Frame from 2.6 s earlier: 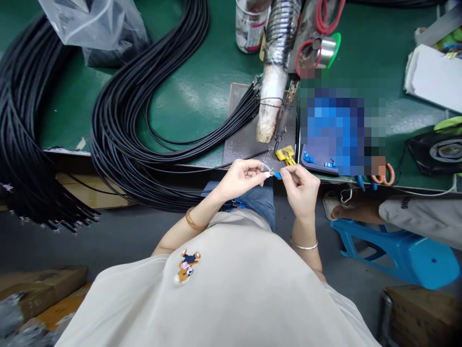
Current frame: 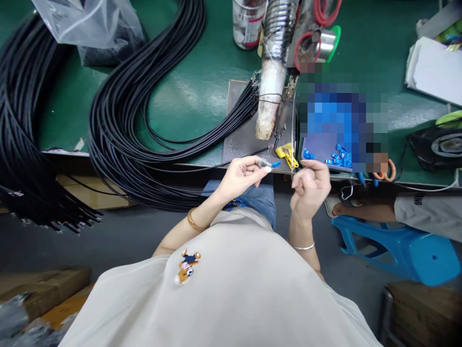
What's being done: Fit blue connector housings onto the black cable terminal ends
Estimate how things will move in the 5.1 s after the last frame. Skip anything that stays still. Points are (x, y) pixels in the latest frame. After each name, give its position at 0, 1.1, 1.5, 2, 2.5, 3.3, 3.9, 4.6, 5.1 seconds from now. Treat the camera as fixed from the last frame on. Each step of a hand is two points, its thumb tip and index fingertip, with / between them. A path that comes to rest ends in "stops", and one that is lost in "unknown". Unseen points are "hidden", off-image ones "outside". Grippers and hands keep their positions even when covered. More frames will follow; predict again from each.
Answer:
blue connector housing: (276, 165) (277, 155) (276, 154) (274, 162) (272, 166) (273, 168) (275, 170) (275, 158) (277, 152)
black cable with terminal end: (260, 164) (263, 154) (262, 153) (260, 157) (259, 162) (259, 164) (260, 164) (261, 155) (263, 150)
left hand: (275, 169)/(269, 171) (276, 155)/(269, 162) (274, 155)/(268, 163) (272, 162)/(269, 161) (272, 168)/(267, 168) (270, 171)/(265, 170) (276, 172)/(264, 169) (277, 158)/(264, 164) (280, 153)/(268, 159)
right hand: (300, 169)/(301, 164) (278, 163)/(276, 163) (277, 162)/(274, 164) (279, 165)/(278, 166) (276, 171)/(271, 165) (276, 166)/(276, 170) (280, 166)/(278, 176) (299, 167)/(300, 160) (278, 160)/(277, 161)

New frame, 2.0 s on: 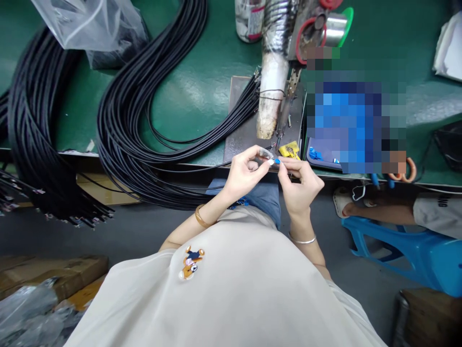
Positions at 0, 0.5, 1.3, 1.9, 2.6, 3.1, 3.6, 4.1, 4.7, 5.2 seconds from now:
blue connector housing: (276, 162) (275, 166) (276, 168) (277, 170) (277, 158) (280, 152) stops
left hand: (274, 162)/(271, 161) (274, 168)/(269, 168) (272, 171)/(267, 170) (278, 173)/(265, 169) (279, 159)/(266, 164) (283, 153)/(270, 159) (281, 155)/(269, 159) (282, 155)/(269, 160) (276, 161)/(266, 163) (268, 159)/(267, 164)
right hand: (281, 165)/(280, 166) (278, 171)/(273, 165) (279, 166)/(279, 170) (282, 167)/(281, 177) (302, 167)/(304, 160) (281, 160)/(279, 161) stops

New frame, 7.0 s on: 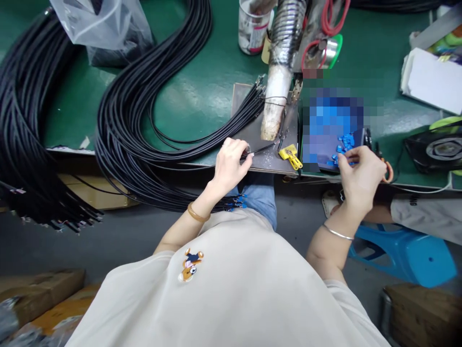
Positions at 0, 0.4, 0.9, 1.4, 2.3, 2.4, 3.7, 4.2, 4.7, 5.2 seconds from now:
blue connector housing: hidden (330, 158) (315, 165) (281, 161) (277, 165) (277, 165) (285, 160) (280, 160) (290, 158) (285, 159)
black cable with terminal end: (252, 153) (268, 185) (260, 163) (265, 161) (262, 165) (262, 165) (267, 162) stops
left hand: (250, 156)/(248, 158) (280, 191)/(279, 194) (273, 169)/(268, 170) (275, 166)/(268, 172) (269, 168)/(266, 172) (268, 167)/(265, 172) (276, 166)/(271, 169) (280, 172)/(274, 172) (277, 170)/(272, 173) (278, 164)/(273, 169)
right hand: (334, 158)/(343, 159) (328, 159)/(337, 159) (316, 159)/(324, 165) (284, 165)/(283, 167) (280, 171)/(279, 173) (279, 172)/(279, 173) (286, 167)/(286, 166) (281, 168)/(282, 168) (291, 166)/(290, 164) (290, 167)/(290, 169)

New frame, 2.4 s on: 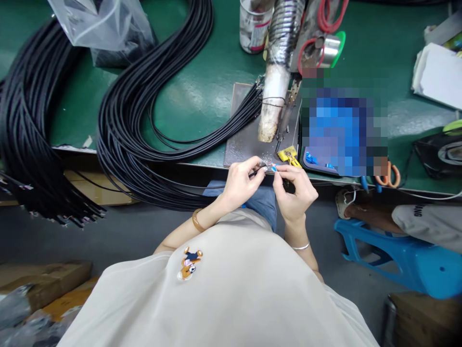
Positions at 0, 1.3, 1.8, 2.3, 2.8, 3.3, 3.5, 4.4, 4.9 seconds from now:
blue connector housing: (274, 168) (282, 162) (277, 162) (288, 160) (283, 161) (278, 157) stops
black cable with terminal end: (259, 167) (264, 164) (266, 165) (267, 165) (266, 162) (268, 157) (267, 154) stops
left hand: (266, 170)/(262, 175) (272, 169)/(268, 171) (277, 174)/(271, 174) (275, 172)/(270, 176) (275, 167)/(271, 171) (275, 162)/(270, 168) (274, 159)/(269, 165) stops
right hand: (276, 175)/(275, 176) (283, 169)/(283, 169) (279, 171)/(279, 170) (289, 169)/(288, 167) (288, 170)/(288, 171) (279, 168)/(278, 170) (280, 165)/(279, 168) stops

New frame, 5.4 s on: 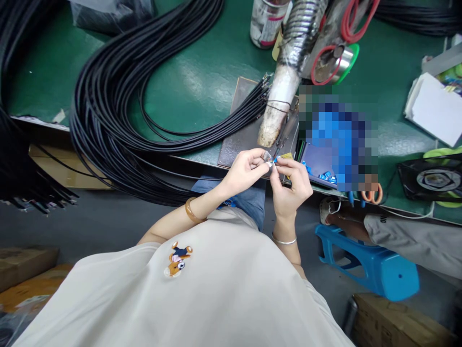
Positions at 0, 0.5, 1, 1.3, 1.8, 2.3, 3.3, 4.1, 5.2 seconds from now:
blue connector housing: (275, 160) (274, 163) (275, 161) (273, 162) (276, 171) (273, 177) (272, 178) (273, 177) (276, 165)
black cable with terminal end: (264, 158) (263, 161) (264, 159) (262, 160) (261, 170) (260, 173) (259, 173) (261, 173) (264, 163)
left hand: (271, 166)/(263, 169) (271, 168)/(264, 172) (269, 166)/(263, 170) (269, 168)/(263, 170) (269, 174)/(266, 178) (273, 178)/(263, 183) (272, 180)/(254, 183) (270, 178)/(262, 184) (273, 168)/(264, 174)
right hand: (275, 168)/(273, 171) (276, 170)/(276, 174) (276, 167)/(273, 170) (275, 169)/(273, 173) (281, 168)/(283, 172) (277, 171)/(281, 175) (276, 173)/(280, 177) (277, 173)/(280, 176) (277, 171)/(276, 173)

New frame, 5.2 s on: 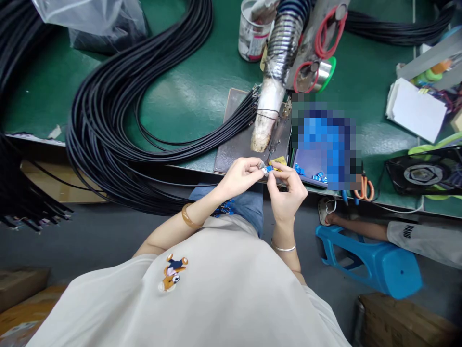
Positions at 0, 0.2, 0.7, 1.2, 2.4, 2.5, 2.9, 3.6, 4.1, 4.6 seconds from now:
blue connector housing: (269, 169) (269, 169) (268, 167) (269, 165) (268, 167) (269, 167) (269, 166) (275, 177) (270, 179) (265, 182)
black cable with terminal end: (258, 168) (258, 168) (256, 168) (257, 165) (256, 167) (256, 167) (256, 167) (254, 179) stops
left hand: (267, 172)/(259, 178) (266, 172)/(260, 179) (265, 170)/(254, 180) (266, 168)/(261, 177) (264, 170)/(259, 178) (265, 170)/(259, 178) (266, 170)/(259, 177) (266, 183)/(261, 184) (264, 181)/(256, 190) (263, 185)/(255, 191)
right hand: (270, 174)/(270, 176) (270, 175)/(270, 177) (269, 174)/(269, 177) (270, 172)/(269, 174) (271, 173)/(270, 176) (271, 173)/(270, 175) (270, 172)/(268, 175) (289, 172)/(290, 176) (273, 176)/(278, 180) (270, 186)/(265, 182)

